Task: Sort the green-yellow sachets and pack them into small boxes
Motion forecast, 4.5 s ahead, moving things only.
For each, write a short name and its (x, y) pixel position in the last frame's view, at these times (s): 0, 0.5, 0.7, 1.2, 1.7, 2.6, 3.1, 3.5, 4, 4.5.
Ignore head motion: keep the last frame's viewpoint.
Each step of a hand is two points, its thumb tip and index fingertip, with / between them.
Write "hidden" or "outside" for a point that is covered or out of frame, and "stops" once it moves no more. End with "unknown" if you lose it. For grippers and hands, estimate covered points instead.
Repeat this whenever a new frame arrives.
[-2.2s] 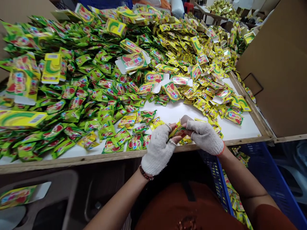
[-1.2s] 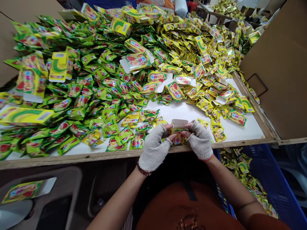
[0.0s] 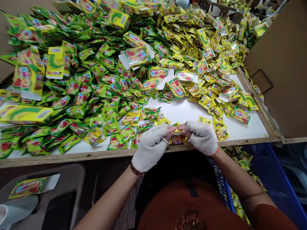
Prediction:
small yellow-green box: (177, 135) (177, 136) (177, 135) (177, 137) (182, 134) outside hidden hidden hidden hidden
yellow sachet: (205, 121) (205, 121) (205, 121) (205, 121) (205, 121) (205, 121) (203, 121) (214, 120) (212, 122) (211, 120)
left hand: (171, 135)/(177, 130) (169, 142)/(178, 135) (171, 144)/(178, 138) (174, 138)/(176, 139) (181, 139)/(179, 127) (180, 135)/(179, 130) (182, 137)/(181, 135) (198, 126)/(198, 127) (206, 118)/(208, 118) (206, 124)/(210, 123)
right hand: (181, 133)/(176, 135) (185, 140)/(173, 133) (187, 141)/(174, 134) (186, 139)/(177, 133) (189, 134)/(185, 128) (220, 132)/(220, 122) (207, 127)/(204, 125) (218, 121)/(216, 114) (213, 124)/(210, 119) (212, 124)/(208, 119)

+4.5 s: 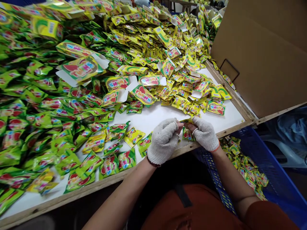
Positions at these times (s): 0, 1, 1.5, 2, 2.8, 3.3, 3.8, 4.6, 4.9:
small yellow-green box: (143, 95) (143, 95) (143, 95) (143, 95) (143, 95) (143, 95) (143, 95) (145, 97) (151, 109)
yellow sachet: (186, 121) (176, 127) hidden hidden hidden (151, 131) (145, 133) (129, 138) (129, 138)
green sachet: (145, 144) (145, 144) (145, 144) (145, 144) (155, 141) (152, 140) (164, 135) (170, 127) (166, 129)
left hand: (179, 128)/(184, 126) (173, 120)/(172, 121) unknown
right hand: (189, 125)/(184, 120) (186, 131)/(178, 123) (186, 140)/(180, 134) (187, 140)/(180, 134) (183, 139)/(176, 138) (160, 142)/(161, 140) (165, 134)/(168, 133) (169, 126)/(169, 125) (166, 129)/(166, 129)

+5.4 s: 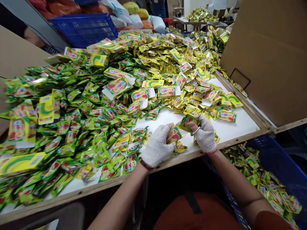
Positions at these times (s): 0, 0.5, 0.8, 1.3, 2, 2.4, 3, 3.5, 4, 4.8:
small yellow-green box: (174, 134) (178, 138) (177, 137) (175, 139) (168, 150) (169, 151) (170, 151) (292, 183) hidden hidden
green sachet: (188, 123) (188, 134) (187, 133) hidden hidden hidden hidden hidden hidden hidden
green sachet: hidden hidden hidden hidden (138, 134) (138, 134) (138, 134) (142, 132) (146, 127) (167, 142)
yellow sachet: hidden hidden hidden hidden hidden hidden hidden (188, 112) (187, 113) (174, 133)
left hand: (173, 140)/(173, 126) (173, 146)/(176, 133) (174, 143)/(176, 130) (174, 143)/(173, 129) (162, 145)/(164, 141) (164, 147)/(166, 145) (165, 151)/(168, 146) (141, 133)/(143, 129) (148, 131)/(143, 129) (167, 140)/(163, 136)
right hand: (189, 122)/(190, 119) (186, 133)/(187, 136) (187, 132)/(187, 131) (180, 142)/(178, 144) (170, 144)/(172, 146) (169, 144)/(167, 144) (174, 147)/(165, 147) (204, 112)/(199, 116) (190, 116)/(190, 116) (174, 130)/(176, 133)

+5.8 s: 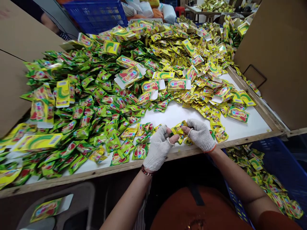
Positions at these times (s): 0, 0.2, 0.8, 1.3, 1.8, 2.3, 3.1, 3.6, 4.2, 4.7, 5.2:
small yellow-green box: (145, 97) (145, 97) (145, 97) (149, 96) (159, 104) (176, 129) (179, 131) (179, 130) (173, 132) (176, 132) (176, 133)
green sachet: (177, 132) (178, 133) (182, 132) (184, 129) (184, 126) (186, 123) (187, 128) (185, 127) (182, 128) (183, 126) (184, 127)
yellow sachet: (181, 128) (181, 130) (186, 129) (189, 126) (190, 125) (190, 123) (188, 127) (186, 126) (185, 126) (184, 125) (187, 125)
left hand: (177, 135)/(171, 135) (179, 135)/(171, 135) (175, 127)/(170, 130) (149, 102)/(147, 98) (156, 110)/(156, 104) (176, 132)/(172, 125) (178, 133)/(176, 123) (178, 132)/(175, 121) (172, 133)/(172, 121) (176, 133)/(175, 121) (176, 134)/(176, 121)
right hand: (181, 127)/(188, 132) (180, 129)/(181, 125) (182, 131)/(182, 128) (186, 127)/(187, 126) (186, 125)/(189, 122) (187, 122)/(189, 122) (187, 127)/(193, 131) (185, 127)/(187, 132) (187, 127)/(193, 131) (182, 126)/(186, 129) (186, 129)/(191, 127)

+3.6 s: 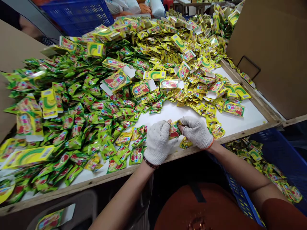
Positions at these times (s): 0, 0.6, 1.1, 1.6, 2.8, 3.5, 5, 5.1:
small yellow-green box: (174, 130) (168, 133) (171, 132) (171, 134) (171, 134) (170, 135) (167, 143) (166, 144)
left hand: (173, 132)/(170, 121) (168, 134)/(167, 121) (172, 133)/(170, 121) (172, 134)/(170, 121) (171, 135)/(169, 116) (171, 138)/(166, 123) (171, 139)/(170, 135) (170, 139)/(169, 134)
right hand: (180, 127)/(182, 131) (182, 126)/(188, 130) (177, 126)/(181, 128) (182, 128)/(186, 126) (174, 135)/(171, 135) (179, 134)/(178, 137) (174, 132)/(173, 123) (171, 138)/(171, 127)

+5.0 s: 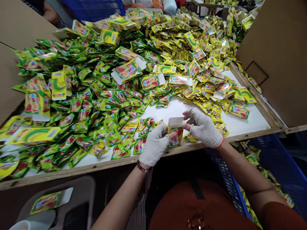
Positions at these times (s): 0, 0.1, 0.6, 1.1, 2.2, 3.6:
left hand: (178, 133)/(175, 130) (177, 133)/(175, 129) (170, 136)/(166, 126) (168, 132)/(164, 129) (169, 131)/(169, 132) (174, 139)/(167, 125)
right hand: (181, 127)/(180, 118) (177, 132)/(177, 122) (178, 132)/(175, 125) (175, 129)/(172, 121) (174, 130)/(170, 133) (178, 134)/(176, 123)

